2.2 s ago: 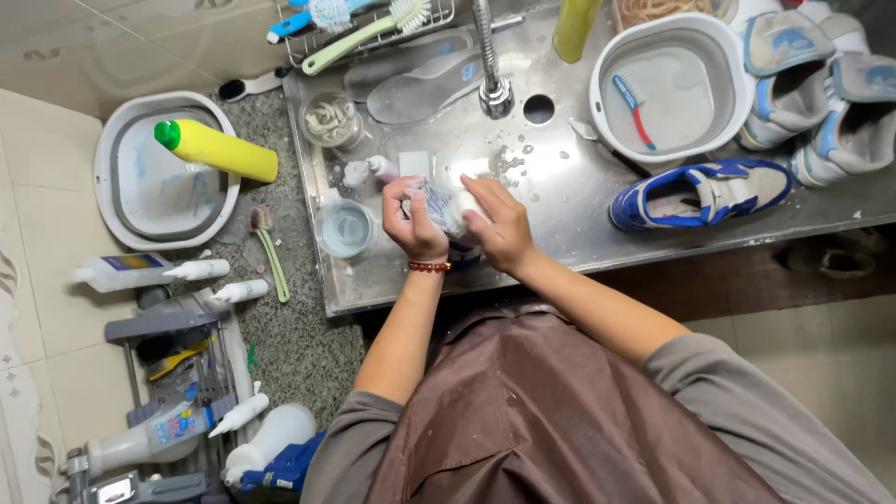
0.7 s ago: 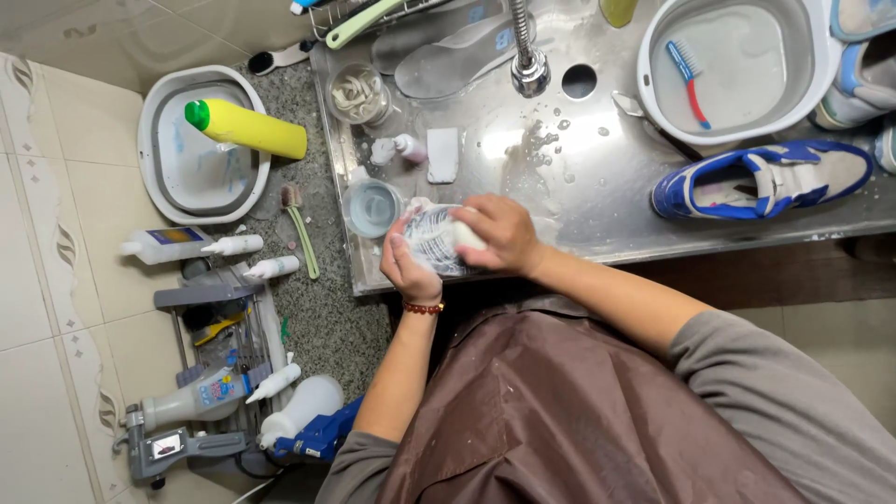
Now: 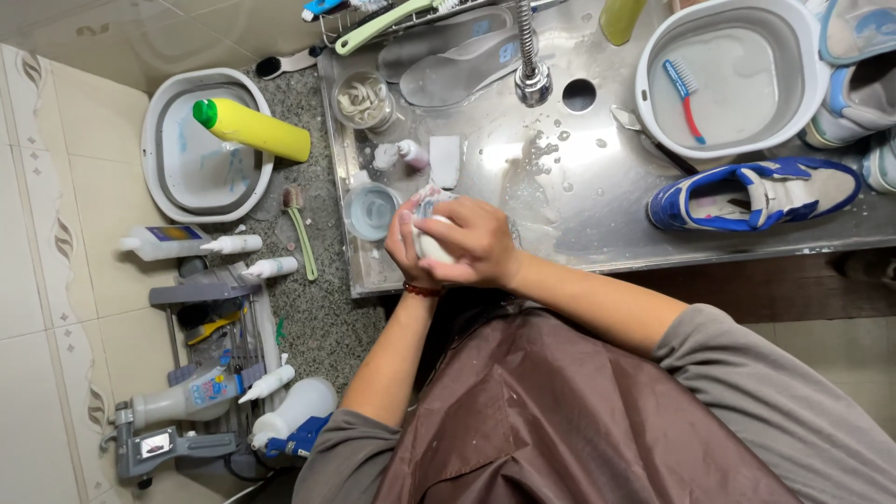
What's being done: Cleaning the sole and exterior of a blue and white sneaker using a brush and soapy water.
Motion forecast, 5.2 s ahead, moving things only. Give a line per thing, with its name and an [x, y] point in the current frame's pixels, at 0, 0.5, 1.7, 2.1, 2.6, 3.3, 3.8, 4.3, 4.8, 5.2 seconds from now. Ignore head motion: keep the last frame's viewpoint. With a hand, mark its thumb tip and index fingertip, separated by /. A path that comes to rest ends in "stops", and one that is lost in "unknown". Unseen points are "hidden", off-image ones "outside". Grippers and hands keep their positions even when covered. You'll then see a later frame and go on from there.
blue and white sneaker: [437, 217] [442, 230] [487, 219] [510, 209] [492, 186] [470, 205] [449, 219] [453, 223] [466, 223] [449, 227]
white scrubbing brush: [434, 239] [503, 206] [571, 183] [580, 171] [587, 153] [522, 176] [478, 200] [495, 209] [447, 232] [478, 230]
left hand: [399, 216]/[421, 197] [393, 233]/[387, 215] [446, 261]/[434, 219] [474, 269]/[484, 225] [490, 244]/[449, 188] [463, 234]/[444, 175] [454, 251]/[431, 194] [450, 253]/[428, 200] [455, 244]/[438, 205] [460, 256]/[441, 203]
right hand: [425, 259]/[422, 221] [493, 205]/[499, 183] [588, 149]/[561, 163] [573, 165]/[571, 152] [589, 165]/[569, 119] [520, 202]/[522, 139] [469, 214]/[471, 174] [485, 230]/[490, 187] [445, 255]/[441, 202] [476, 258]/[467, 208]

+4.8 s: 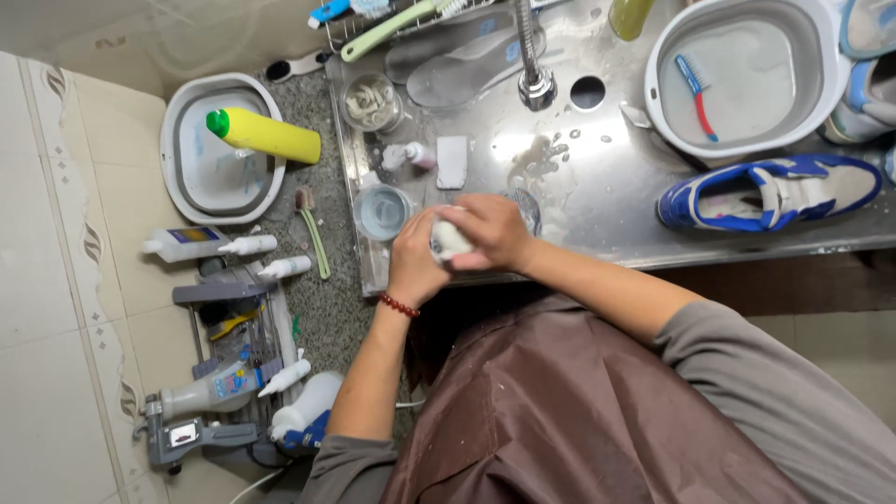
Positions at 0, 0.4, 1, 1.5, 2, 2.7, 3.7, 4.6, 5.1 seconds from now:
blue and white sneaker: [469, 230] [452, 233] [457, 228] [481, 230] [459, 252] [455, 230] [448, 223] [451, 215] [476, 209]
white scrubbing brush: [449, 239] [480, 237] [490, 232] [527, 180] [475, 217] [480, 223] [467, 239] [488, 216] [508, 212]
left hand: [459, 250]/[442, 212] [463, 262]/[444, 211] [461, 263]/[446, 204] [466, 276]/[441, 213] [468, 277]/[452, 224] [468, 264]/[453, 193] [469, 254]/[457, 200] [467, 244]/[430, 179] [500, 225]/[459, 172]
right hand: [448, 262]/[444, 210] [479, 265]/[470, 215] [488, 256]/[477, 206] [506, 192]/[522, 153] [481, 224]/[486, 178] [476, 253]/[469, 196] [465, 262]/[452, 216] [484, 245]/[475, 194] [495, 237]/[506, 181]

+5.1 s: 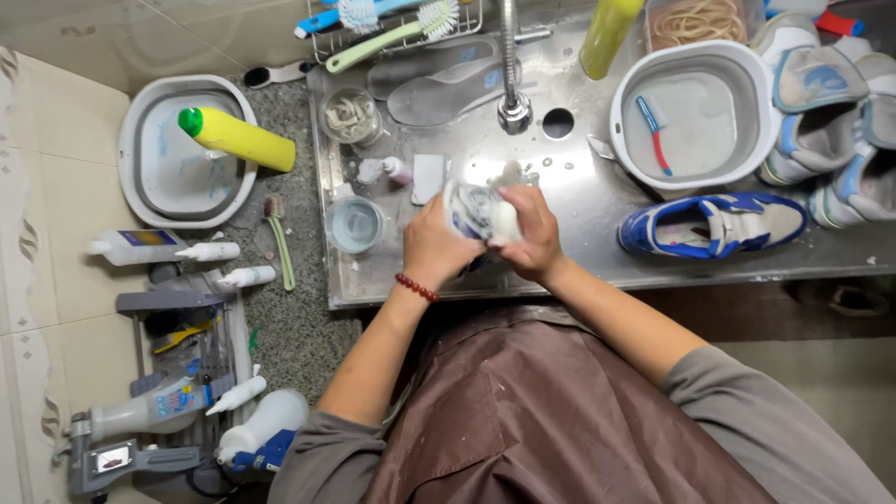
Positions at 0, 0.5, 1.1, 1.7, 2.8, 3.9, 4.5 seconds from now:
blue and white sneaker: [470, 220] [490, 248] [482, 252] [472, 253] [469, 270] stops
white scrubbing brush: [504, 221] [501, 203] [505, 200] [520, 243] [483, 229] [488, 225] [468, 216]
left hand: [493, 236]/[456, 184] [506, 247]/[472, 205] [496, 254]/[472, 208] [464, 241]/[444, 213] [465, 259]/[444, 234] [459, 253]/[439, 236] [463, 250]/[432, 228]
right hand: [491, 245]/[502, 193] [491, 230]/[508, 173] [504, 212]/[513, 170] [516, 253]/[517, 229] [479, 243]/[482, 203] [490, 239]/[488, 208] [471, 229]/[469, 184]

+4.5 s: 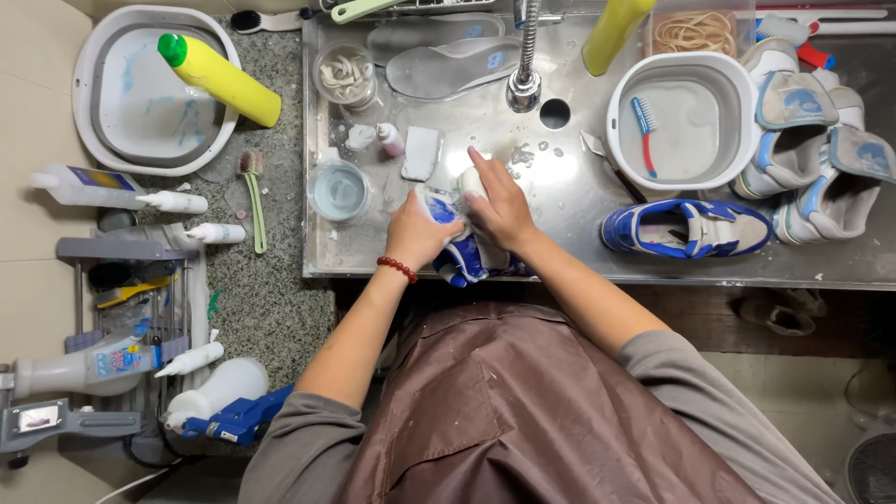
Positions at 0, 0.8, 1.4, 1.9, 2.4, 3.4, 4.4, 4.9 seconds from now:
blue and white sneaker: [459, 239] [478, 200] [495, 205] [482, 211] [485, 202] [464, 219] stops
white scrubbing brush: [472, 188] [515, 183] [535, 186] [511, 197] [504, 208] [512, 198] [511, 212] [500, 228]
left hand: [461, 223]/[429, 197] [490, 219]/[466, 171] [497, 232]/[502, 171] [486, 254]/[479, 181] [505, 247]/[488, 173] [458, 269]/[449, 194] [460, 270]/[447, 227] [452, 274]/[441, 226]
right hand: [473, 200]/[477, 154] [510, 210]/[520, 152] [522, 203]/[554, 147] [506, 219]/[507, 161] [504, 231]/[502, 177] [509, 212]/[513, 177] [495, 227]/[508, 185] [500, 243]/[499, 197]

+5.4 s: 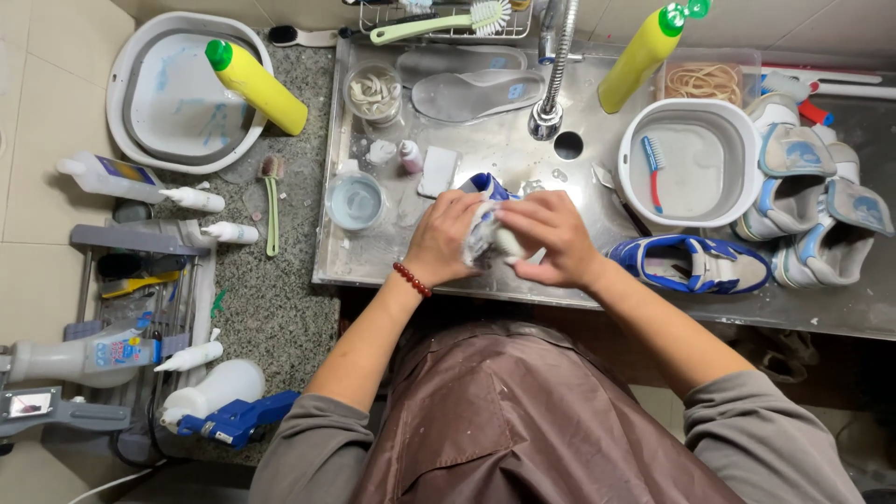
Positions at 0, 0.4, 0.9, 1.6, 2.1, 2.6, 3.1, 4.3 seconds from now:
blue and white sneaker: [484, 220] [466, 227] [464, 237] [469, 235] [459, 241] stops
white scrubbing brush: [507, 242] [482, 253] [520, 217] [537, 183] [493, 219] [486, 221] stops
left hand: [486, 265]/[488, 203] [459, 267]/[462, 217] [440, 288]/[445, 243] [450, 273]/[437, 220] [457, 271]/[441, 219] [459, 267]/[443, 215] stops
right hand: [505, 265]/[490, 215] [486, 263]/[475, 216] [506, 245]/[501, 200] [529, 193]/[546, 161] [481, 232]/[489, 192] [467, 246]/[468, 200] stops

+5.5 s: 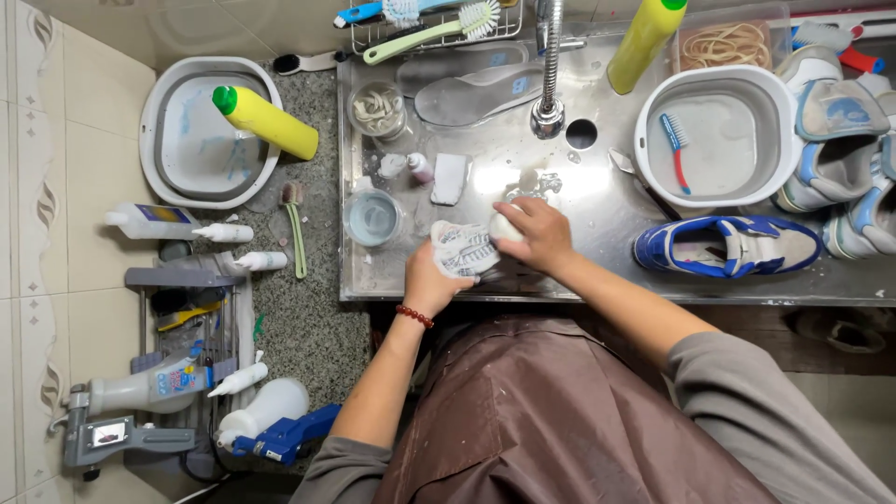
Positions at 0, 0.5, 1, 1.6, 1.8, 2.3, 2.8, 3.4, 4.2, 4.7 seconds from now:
blue and white sneaker: [468, 251] [496, 248] [470, 254] [476, 251] [480, 257] [478, 262] [488, 249] [493, 247] [521, 227] [545, 203]
white scrubbing brush: [505, 228] [462, 253] [486, 245] [473, 242] [530, 227] [483, 238] [551, 228] [549, 234] [563, 219] [586, 228]
left hand: [475, 278]/[455, 238] [473, 265]/[459, 239] [480, 282]/[461, 244] [479, 280]/[461, 242] [480, 286]/[465, 239] [478, 290]/[466, 243] [464, 286]/[473, 271] [471, 290]/[474, 279] [526, 250]/[520, 209] [560, 234]/[541, 183]
right hand: [483, 247]/[484, 211] [462, 262]/[463, 222] [488, 256]/[484, 220] [478, 255]/[480, 218] [507, 245]/[513, 211] [492, 232]/[503, 200] [540, 249]/[537, 213] [544, 244]/[550, 208] [556, 247]/[562, 192] [573, 237]/[608, 191]

